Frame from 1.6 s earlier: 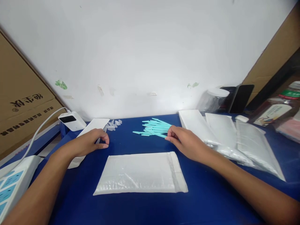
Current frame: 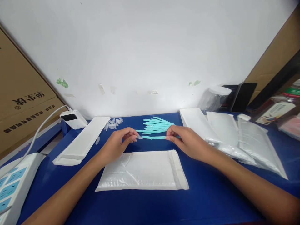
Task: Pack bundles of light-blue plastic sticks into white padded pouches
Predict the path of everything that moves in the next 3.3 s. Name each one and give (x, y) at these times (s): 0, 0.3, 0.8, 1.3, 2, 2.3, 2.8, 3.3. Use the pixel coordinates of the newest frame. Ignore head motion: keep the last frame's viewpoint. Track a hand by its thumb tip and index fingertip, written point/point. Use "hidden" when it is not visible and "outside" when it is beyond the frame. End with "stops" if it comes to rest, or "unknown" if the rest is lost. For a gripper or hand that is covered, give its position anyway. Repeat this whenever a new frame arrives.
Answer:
light-blue plastic stick: hidden hidden hidden (155, 133) (148, 139) (151, 137) (149, 134) (152, 131)
small clear plastic cap: (97, 140) (97, 140) hidden hidden (118, 134) (125, 135) (131, 130) (132, 128)
left hand: (137, 136)/(138, 137) (140, 137)/(141, 137) (122, 135)/(120, 132) (108, 143)/(105, 142) (121, 136)/(122, 133) (126, 137)/(130, 131) (131, 128)/(129, 125) (132, 128)/(128, 127)
right hand: (167, 135)/(170, 139) (166, 137)/(169, 141) (161, 141)/(160, 134) (161, 136)/(161, 133) (160, 138)/(162, 138) (162, 138)/(164, 139) (163, 137)/(167, 142) (164, 136)/(170, 142)

